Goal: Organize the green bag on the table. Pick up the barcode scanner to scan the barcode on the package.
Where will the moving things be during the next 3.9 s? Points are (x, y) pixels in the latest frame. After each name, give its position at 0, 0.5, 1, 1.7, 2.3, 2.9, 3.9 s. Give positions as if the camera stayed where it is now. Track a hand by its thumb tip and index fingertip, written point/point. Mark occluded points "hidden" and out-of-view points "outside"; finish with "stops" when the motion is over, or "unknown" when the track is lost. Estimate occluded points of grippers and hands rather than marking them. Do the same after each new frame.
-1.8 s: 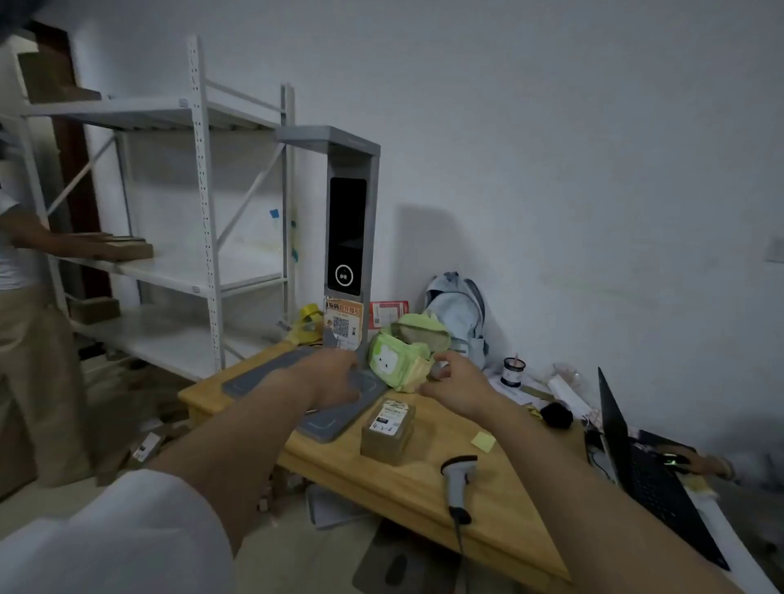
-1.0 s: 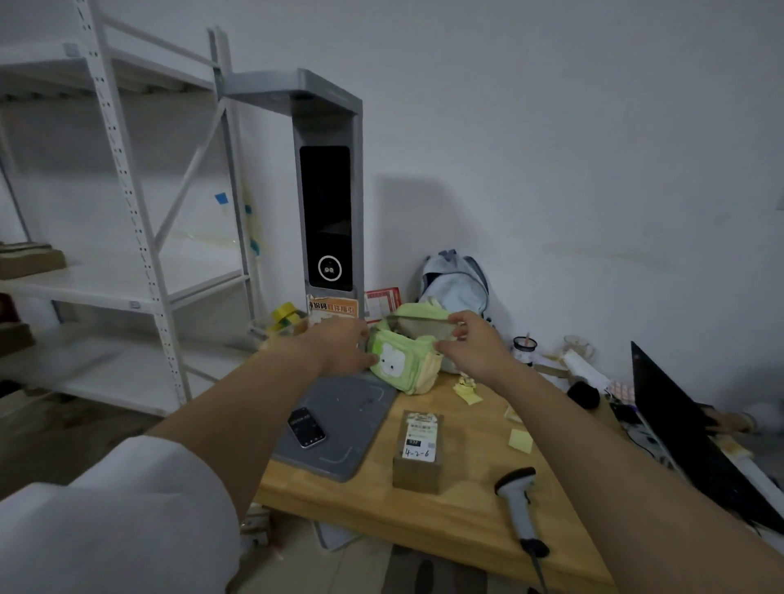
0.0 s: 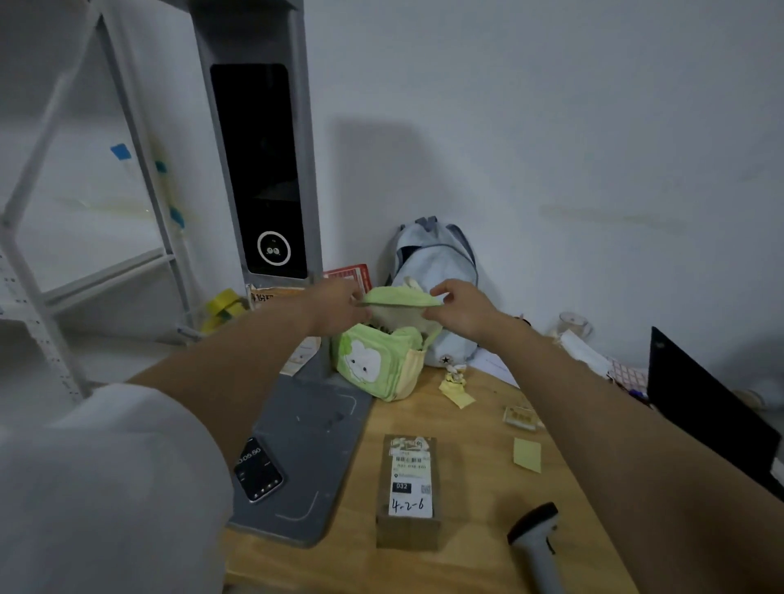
gray barcode scanner: (539, 549) (539, 549) (539, 549) (537, 541) (525, 475) (446, 415) (416, 425)
left hand: (375, 309)/(359, 299) (466, 367)/(455, 362) (485, 476)/(483, 463) (513, 549)/(519, 552) (446, 465)/(455, 463) (381, 523)/(389, 482) (374, 532)/(390, 494)
right hand: (422, 310)/(430, 289) (508, 357)/(522, 347) (545, 486)/(568, 486) (532, 555)/(546, 544) (512, 498)/(522, 499) (433, 412)/(437, 429) (400, 421)/(412, 435)

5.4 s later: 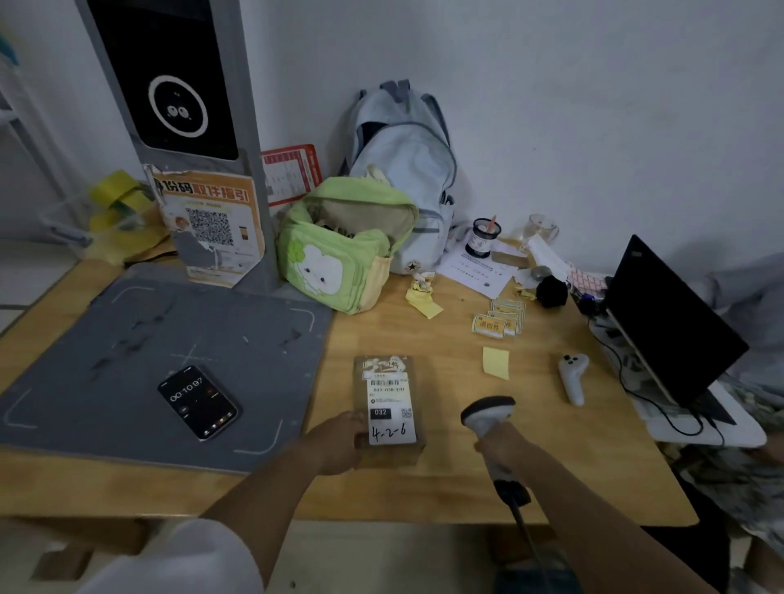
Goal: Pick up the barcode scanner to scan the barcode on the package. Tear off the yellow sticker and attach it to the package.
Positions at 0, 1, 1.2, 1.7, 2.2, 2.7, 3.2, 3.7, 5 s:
gray barcode scanner: (495, 438) (490, 465) stops
yellow printed return sticker: (489, 326) (489, 326) (489, 326) (489, 326) (489, 326) (489, 326) (483, 326) (475, 340) (463, 165)
left hand: (365, 456)/(379, 423) (359, 447)/(376, 424) (365, 434)/(370, 429) (355, 317)/(368, 322) (406, 287)/(415, 290) (449, 283)/(453, 286) (438, 307)/(439, 310) (445, 315)/(446, 316) (465, 160)/(470, 153)
right hand: (476, 448)/(476, 444) (468, 457)/(501, 444) (466, 425)/(492, 414) (491, 318)/(493, 310) (510, 301)/(505, 298) (524, 292)/(516, 296) (496, 316)/(490, 323) (495, 327)/(485, 323) (481, 146)/(483, 128)

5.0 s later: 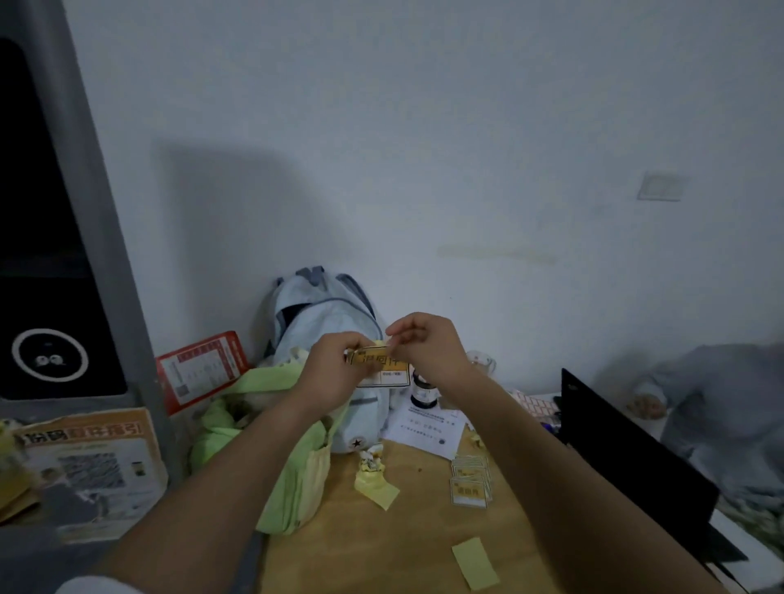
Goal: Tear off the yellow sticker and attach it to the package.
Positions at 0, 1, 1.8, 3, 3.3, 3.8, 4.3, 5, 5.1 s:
yellow printed return sticker: (379, 366) (436, 378) (327, 392) (332, 473) (333, 546) outside outside outside outside
left hand: (378, 367)/(381, 362) (420, 365)/(432, 372) (327, 402)/(315, 381) (317, 487)/(308, 464) (318, 566)/(310, 536) outside outside outside outside
right hand: (390, 352)/(387, 340) (428, 355)/(419, 351) (431, 464)/(438, 464) (349, 480)/(343, 459) (349, 546)/(346, 526) outside outside outside outside

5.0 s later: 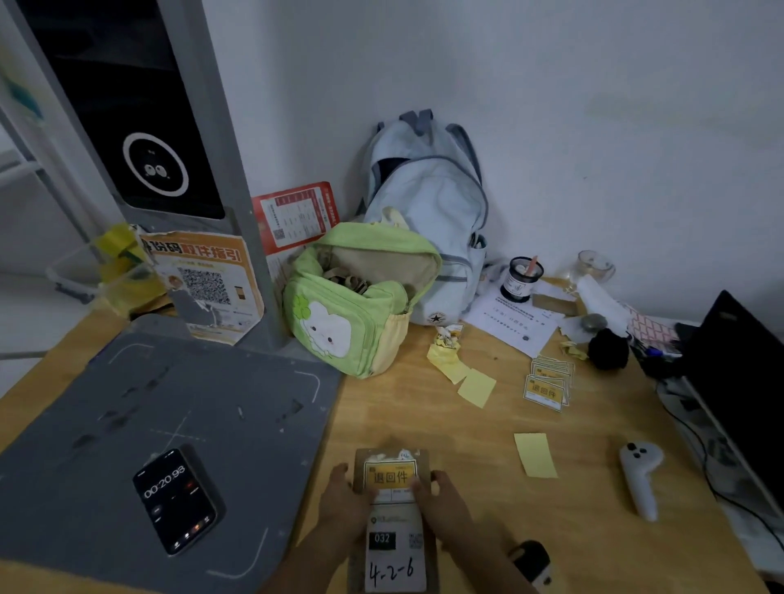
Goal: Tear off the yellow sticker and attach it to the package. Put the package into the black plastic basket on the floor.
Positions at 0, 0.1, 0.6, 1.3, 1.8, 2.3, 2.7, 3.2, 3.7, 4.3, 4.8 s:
brown cardboard package labeled 4-2-6: (393, 524) (394, 518) (400, 423) hidden hidden hidden hidden hidden hidden hidden hidden
yellow printed return sticker: (392, 480) (390, 474) (411, 373) outside hidden hidden hidden hidden hidden hidden hidden
left hand: (374, 488)/(347, 465) (374, 478)/(363, 477) (402, 385)/(385, 380) outside unknown
right hand: (408, 472)/(419, 479) (412, 471)/(417, 473) (433, 391)/(440, 391) unknown

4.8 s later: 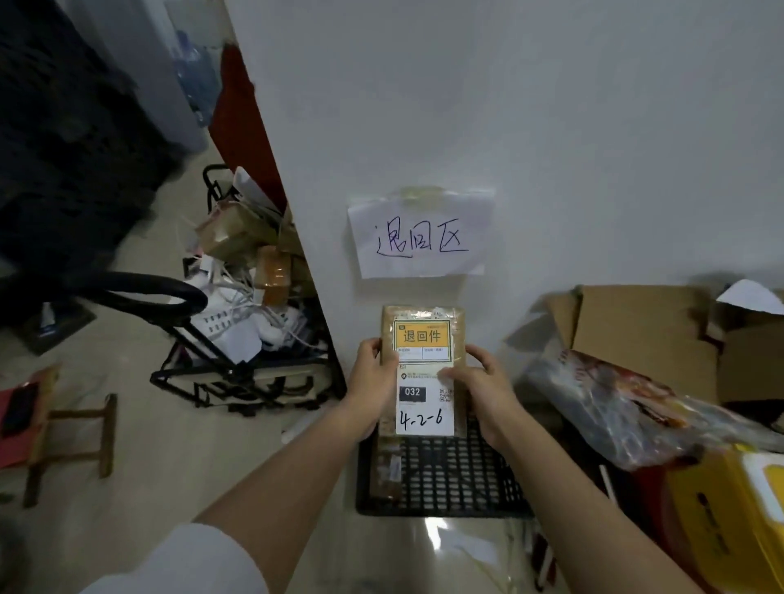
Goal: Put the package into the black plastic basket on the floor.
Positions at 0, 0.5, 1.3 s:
brown cardboard package labeled 4-2-6: (424, 372) (406, 421) (398, 442)
yellow printed return sticker: (423, 340) (404, 405) (397, 427)
left hand: (394, 344)/(388, 340) (390, 411)/(388, 402) (387, 447)/(389, 439)
right hand: (440, 376)/(457, 347) (413, 433)/(420, 407) (405, 453)/(403, 442)

